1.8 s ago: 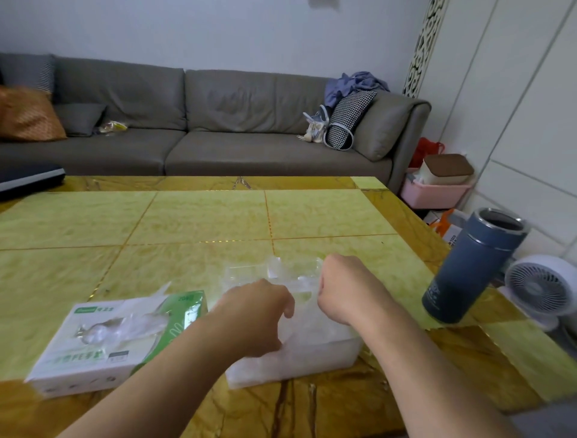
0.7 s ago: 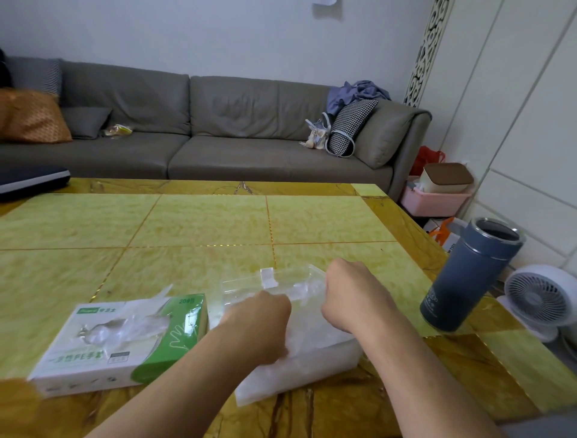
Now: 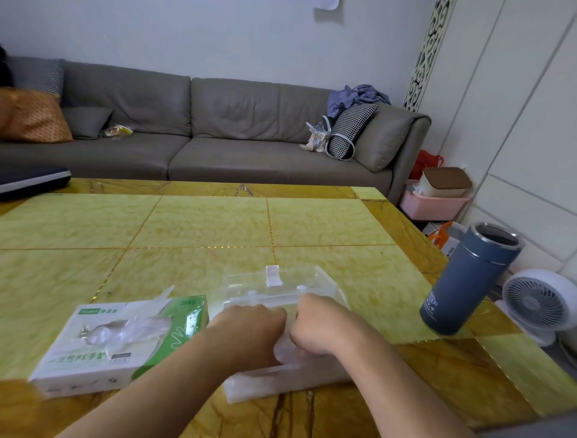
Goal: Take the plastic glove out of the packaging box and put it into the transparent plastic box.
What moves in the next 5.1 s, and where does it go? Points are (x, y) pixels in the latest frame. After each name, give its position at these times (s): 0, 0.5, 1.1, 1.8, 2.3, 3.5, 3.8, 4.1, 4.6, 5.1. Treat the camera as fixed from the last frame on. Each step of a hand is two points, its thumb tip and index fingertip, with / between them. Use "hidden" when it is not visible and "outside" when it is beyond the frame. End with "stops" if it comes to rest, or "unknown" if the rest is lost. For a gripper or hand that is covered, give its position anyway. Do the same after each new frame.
white and green glove packaging box: (124, 345) (124, 345) (124, 345) (124, 345) (124, 345) (124, 345) (124, 345) (129, 351) (113, 361) (103, 360)
transparent plastic box: (287, 348) (269, 344) stops
clear plastic glove: (287, 348) (278, 362) (281, 349) (282, 349) (282, 350) hidden hidden hidden hidden hidden
clear plastic glove: (138, 327) (138, 327) (138, 327) (138, 327) (138, 327) (138, 327) (144, 317) (145, 323) (138, 318) (98, 275)
left hand: (283, 350)/(276, 327) (268, 330)/(266, 324) (262, 359)/(252, 353) (266, 362)/(266, 346) (259, 357)/(256, 358) (140, 300)/(130, 305) (134, 322)/(108, 344) (122, 319)/(123, 331) (137, 292)/(129, 315) (61, 236)/(82, 252)
right hand: (305, 326)/(305, 333) (297, 352)/(301, 345) (312, 350)/(309, 344) (296, 361)/(303, 358) (297, 359)/(302, 342) (278, 296)/(262, 304) (165, 334)/(163, 330) (143, 371)/(156, 351) (152, 373)/(153, 361) (163, 370)/(152, 356)

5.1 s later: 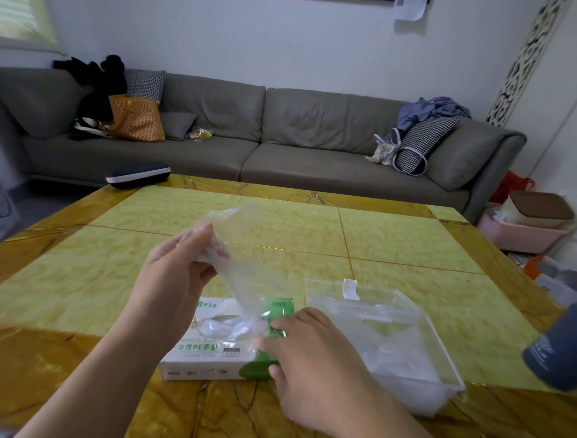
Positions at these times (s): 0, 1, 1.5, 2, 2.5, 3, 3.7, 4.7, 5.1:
white and green glove packaging box: (225, 341) (250, 342) stops
clear plastic glove: (236, 266) (279, 325) (286, 314) (305, 341) (313, 328) (352, 312) (387, 350) (395, 356) (391, 369)
left hand: (211, 229)/(225, 244) (263, 257)/(258, 274) (248, 251)/(263, 259) (299, 314)/(300, 317) (267, 287)/(265, 297) (295, 259)/(300, 236) (354, 346)/(350, 357) (356, 353)/(373, 352) (353, 359)/(366, 360)
right hand: (272, 362)/(260, 347) (322, 276)/(329, 276) (332, 273)/(341, 275) (325, 275)/(310, 283) (342, 294)/(347, 291) (391, 286)/(394, 293) (424, 345)/(421, 341) (431, 335)/(423, 329) (399, 330)/(395, 338)

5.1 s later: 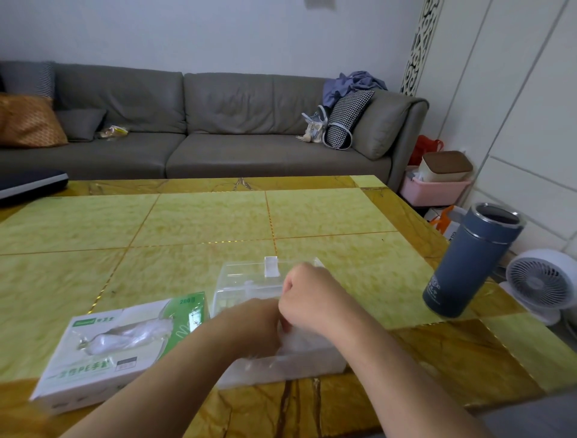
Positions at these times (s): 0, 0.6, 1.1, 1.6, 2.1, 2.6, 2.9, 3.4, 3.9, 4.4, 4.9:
white and green glove packaging box: (124, 348) (124, 348) (124, 348) (124, 348) (110, 357) (113, 360) (119, 359) (121, 357) (106, 330) (94, 330) (130, 357)
clear plastic glove: (296, 339) (280, 341) (284, 340) hidden hidden hidden hidden hidden hidden hidden hidden
clear plastic glove: (131, 337) (131, 337) (131, 337) (139, 336) (147, 335) (146, 336) (153, 336) (152, 334) (150, 331) (145, 327) (145, 336)
left hand: (268, 337)/(281, 335) (250, 344)/(284, 314) (251, 343)/(284, 311) (148, 298)/(153, 308) (121, 327)/(108, 330) (118, 339)/(100, 351) (114, 336)/(125, 338) (114, 342)/(128, 342) (132, 356)/(136, 351) (141, 355)/(146, 357) (124, 342)/(100, 358)
right hand: (301, 299)/(296, 308) (310, 342)/(304, 337) (313, 342)/(312, 338) (292, 288)/(277, 293) (170, 364)/(154, 349) (173, 368)/(162, 364) (171, 366)/(159, 364) (170, 372)/(158, 362) (178, 368)/(161, 361) (177, 372)/(156, 357) (172, 374)/(160, 356)

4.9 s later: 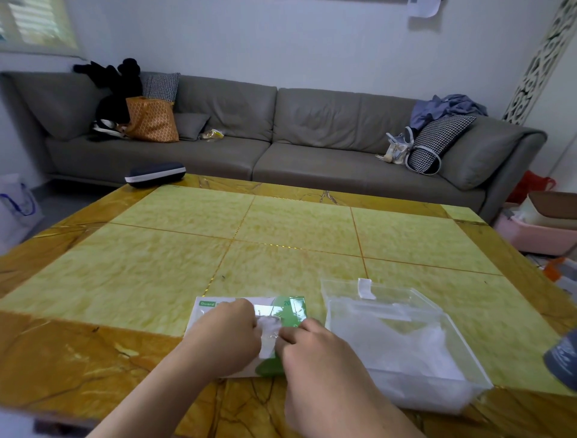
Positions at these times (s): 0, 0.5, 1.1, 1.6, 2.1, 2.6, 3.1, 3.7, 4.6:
white and green glove packaging box: (261, 341) (247, 341) (265, 344) (250, 341) (242, 340) (241, 337) (238, 340) (227, 308) (273, 351)
clear plastic glove: (266, 325) (256, 324) (272, 321) (257, 296) (244, 293) (241, 285) (267, 317) (284, 354) (311, 307)
left hand: (247, 325)/(235, 335) (242, 312)/(242, 308) (261, 315)/(260, 322) (247, 252)/(255, 257) (206, 230)/(217, 239) (186, 228)/(203, 236) (255, 262)/(252, 275) (265, 329)/(256, 349) (279, 323)/(255, 339)
right hand: (292, 368)/(277, 346) (296, 369)/(282, 340) (294, 368)/(282, 349) (300, 372)/(292, 335) (302, 370)/(284, 333) (302, 372)/(284, 342) (291, 298)/(292, 317) (297, 315)/(296, 310) (310, 292)/(323, 314)

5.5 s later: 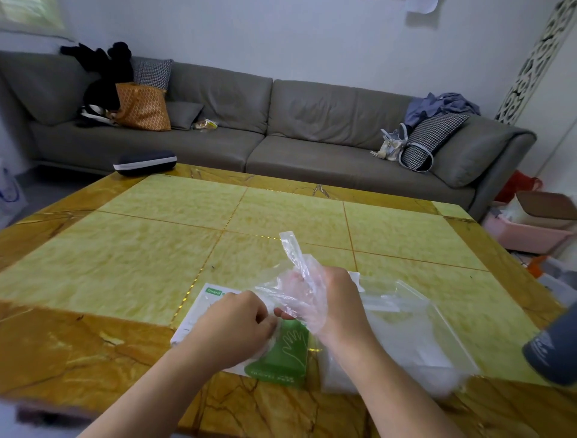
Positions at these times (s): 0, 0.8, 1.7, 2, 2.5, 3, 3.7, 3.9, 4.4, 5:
white and green glove packaging box: (257, 352) (246, 342) (272, 336) stops
clear plastic glove: (298, 284) (335, 250) (302, 298) (306, 284) (310, 301) (322, 258) (324, 252) (335, 260) (336, 255) (394, 325)
left hand: (275, 314)/(248, 334) (281, 313)/(268, 290) (281, 266)/(280, 277) (296, 281)/(297, 292) (273, 281)/(288, 282) (301, 272)/(294, 278) (322, 289)/(320, 304) (328, 286)/(316, 311) (301, 264)/(306, 269) (375, 295)/(393, 298)
right hand: (287, 297)/(300, 295) (305, 260)/(304, 268) (330, 251)/(347, 269) (349, 245)/(354, 258) (332, 271)/(325, 274) (371, 240)/(366, 236) (380, 242)/(371, 257) (391, 237)/(383, 250) (389, 244)/(388, 257) (417, 296)/(424, 306)

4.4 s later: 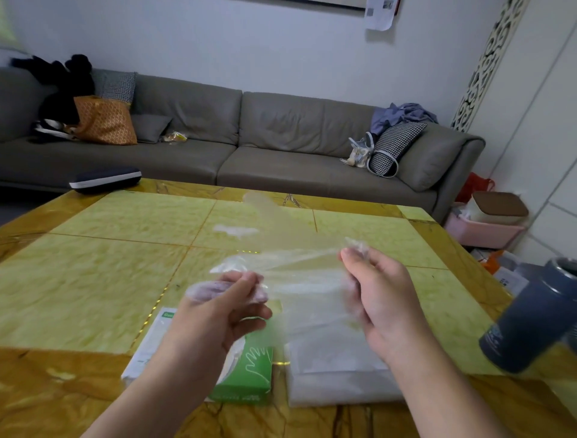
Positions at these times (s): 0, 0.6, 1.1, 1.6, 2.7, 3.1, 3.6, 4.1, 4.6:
white and green glove packaging box: (227, 361) (227, 361) (227, 361) (227, 361) (227, 361) (227, 361) (202, 367) stops
clear plastic glove: (293, 266) (355, 331) (360, 340) (362, 354) (351, 359) (355, 359) hidden hidden hidden
clear plastic glove: hidden (217, 341) (217, 341) (217, 341) (217, 341) (217, 341) (221, 346) (224, 337) (226, 327)
left hand: (257, 278)/(263, 283) (333, 303)/(351, 305) (353, 352)/(343, 338) (339, 349)/(340, 342) (331, 369)/(331, 323) (335, 344)/(349, 336) (236, 337)/(211, 335) (229, 321)/(224, 332) (219, 335)/(212, 343)
right hand: (345, 252)/(343, 265) (377, 300)/(384, 309) (384, 322)/(392, 330) (379, 307)/(383, 311) (353, 374)/(364, 317) (369, 356)/(365, 352) (272, 351)/(244, 334) (242, 371)/(231, 359) (235, 382)/(221, 336)

